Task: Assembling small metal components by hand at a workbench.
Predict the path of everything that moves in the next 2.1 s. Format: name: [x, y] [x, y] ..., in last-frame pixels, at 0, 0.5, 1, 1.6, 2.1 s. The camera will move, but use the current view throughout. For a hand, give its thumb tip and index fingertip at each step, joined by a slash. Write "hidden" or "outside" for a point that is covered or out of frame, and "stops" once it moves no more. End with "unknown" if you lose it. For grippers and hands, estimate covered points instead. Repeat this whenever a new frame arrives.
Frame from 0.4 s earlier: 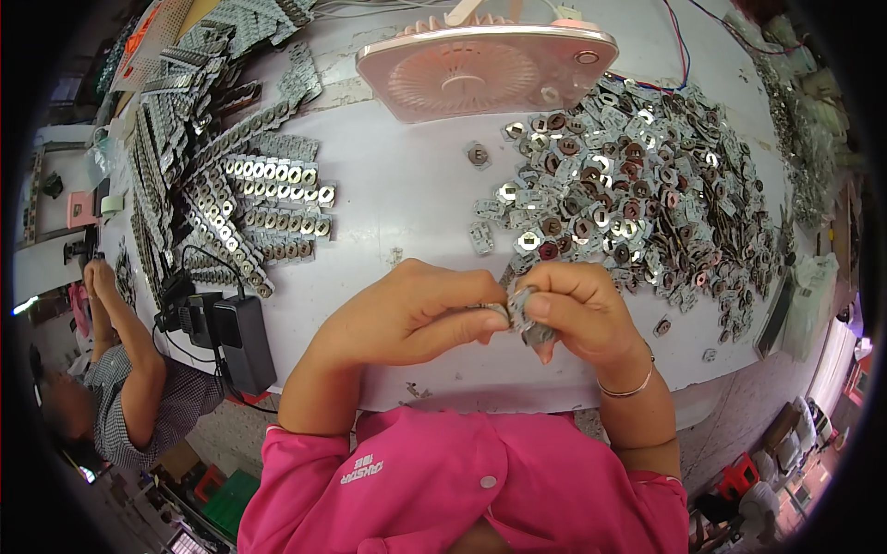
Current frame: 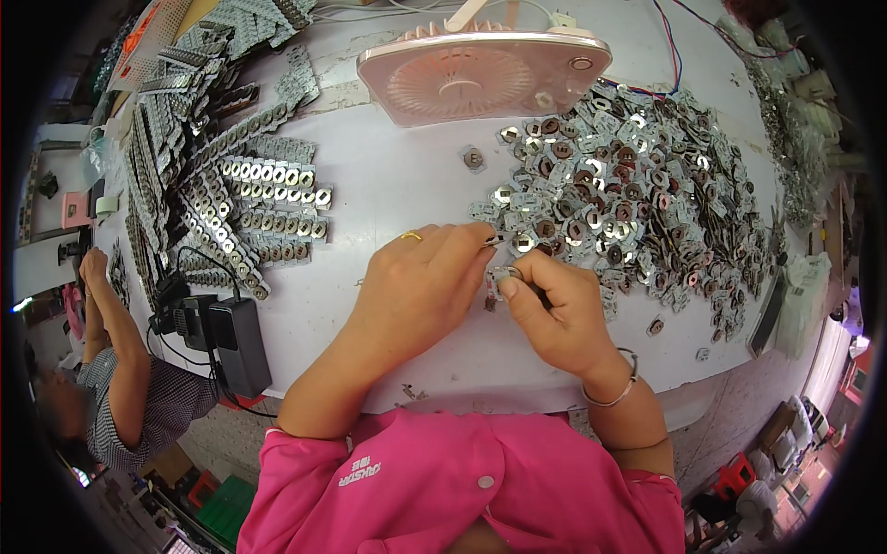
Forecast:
strip of grey metal components: [492, 244] [505, 267] [482, 263] [484, 298] [491, 289]
left hand: [474, 255]/[484, 234] [485, 278]/[503, 253] [467, 272]/[466, 258] [473, 306]/[467, 302] [489, 302]/[491, 292]
right hand: [504, 282]/[514, 292] [532, 255]/[533, 277] [518, 273]/[514, 258] [516, 302]/[516, 303] [523, 276]/[518, 293]

